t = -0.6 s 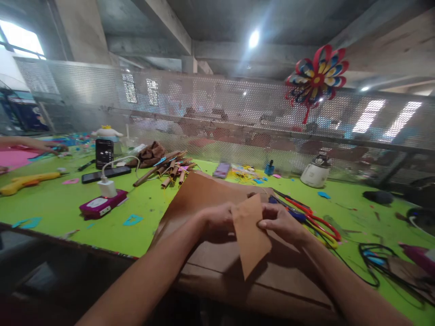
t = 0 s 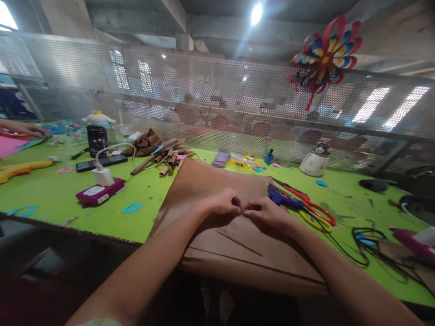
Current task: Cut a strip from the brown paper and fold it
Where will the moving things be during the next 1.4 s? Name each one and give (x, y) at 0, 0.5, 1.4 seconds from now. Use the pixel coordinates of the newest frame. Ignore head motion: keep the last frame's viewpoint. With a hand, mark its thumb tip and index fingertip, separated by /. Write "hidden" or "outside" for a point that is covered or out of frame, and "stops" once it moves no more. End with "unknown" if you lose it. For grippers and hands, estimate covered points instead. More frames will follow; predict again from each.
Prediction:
left hand: (240, 213)/(240, 213) (239, 213)/(239, 214) (228, 212)/(234, 213)
right hand: (246, 215)/(243, 214) (245, 214)/(246, 216) (256, 217)/(254, 219)

